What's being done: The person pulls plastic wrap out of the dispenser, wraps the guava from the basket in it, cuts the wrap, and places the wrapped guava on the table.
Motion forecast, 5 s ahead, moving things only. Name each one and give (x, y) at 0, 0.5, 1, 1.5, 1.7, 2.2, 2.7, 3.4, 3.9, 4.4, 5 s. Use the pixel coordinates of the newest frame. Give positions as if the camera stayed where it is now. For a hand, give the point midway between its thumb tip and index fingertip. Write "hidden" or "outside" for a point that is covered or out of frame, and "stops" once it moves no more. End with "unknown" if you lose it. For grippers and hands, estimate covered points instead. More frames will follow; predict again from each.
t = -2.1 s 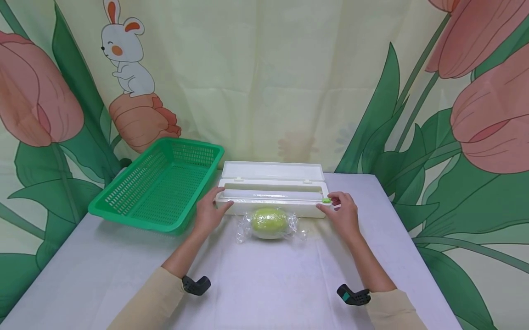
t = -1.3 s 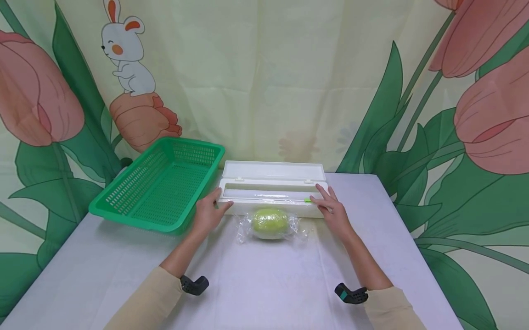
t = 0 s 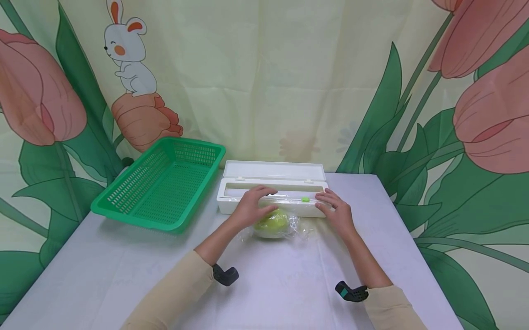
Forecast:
small green cutter slider: (306, 199) (306, 199) (306, 199) (305, 198) (305, 199) (296, 198) (222, 196) hidden hidden (222, 195) (222, 195)
left hand: (280, 200) (297, 203) (305, 201) (311, 201) (310, 200) (297, 199) (222, 196) (233, 201) (231, 209) (231, 226) (239, 216)
right hand: (319, 200) (320, 200) (320, 201) (320, 201) (320, 201) (320, 201) (320, 201) (320, 203) (323, 211) (320, 235) (292, 216)

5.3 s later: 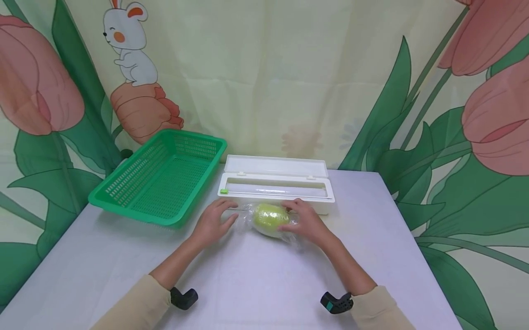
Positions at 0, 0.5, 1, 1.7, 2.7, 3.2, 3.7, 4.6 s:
green guava in plastic wrap: (272, 220) (276, 221) (283, 209) (274, 223) (275, 220) (279, 218) (279, 212) (277, 191)
left hand: (240, 211) (244, 209) (262, 208) (272, 200) (277, 195) (278, 198) (276, 207) (271, 194)
right hand: (282, 219) (283, 218) (296, 209) (281, 218) (281, 215) (283, 214) (289, 207) (284, 197)

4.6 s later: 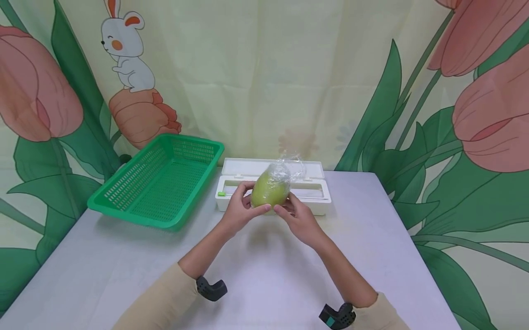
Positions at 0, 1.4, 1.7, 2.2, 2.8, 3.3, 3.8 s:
green guava in plastic wrap: (270, 191) (272, 215) (273, 211) (276, 211) (278, 213) (278, 207) hidden
left hand: (267, 195) (275, 193) (273, 189) (279, 181) (280, 195) (271, 188) unknown
right hand: (280, 198) (279, 205) (279, 206) (277, 206) (278, 208) (290, 192) unknown

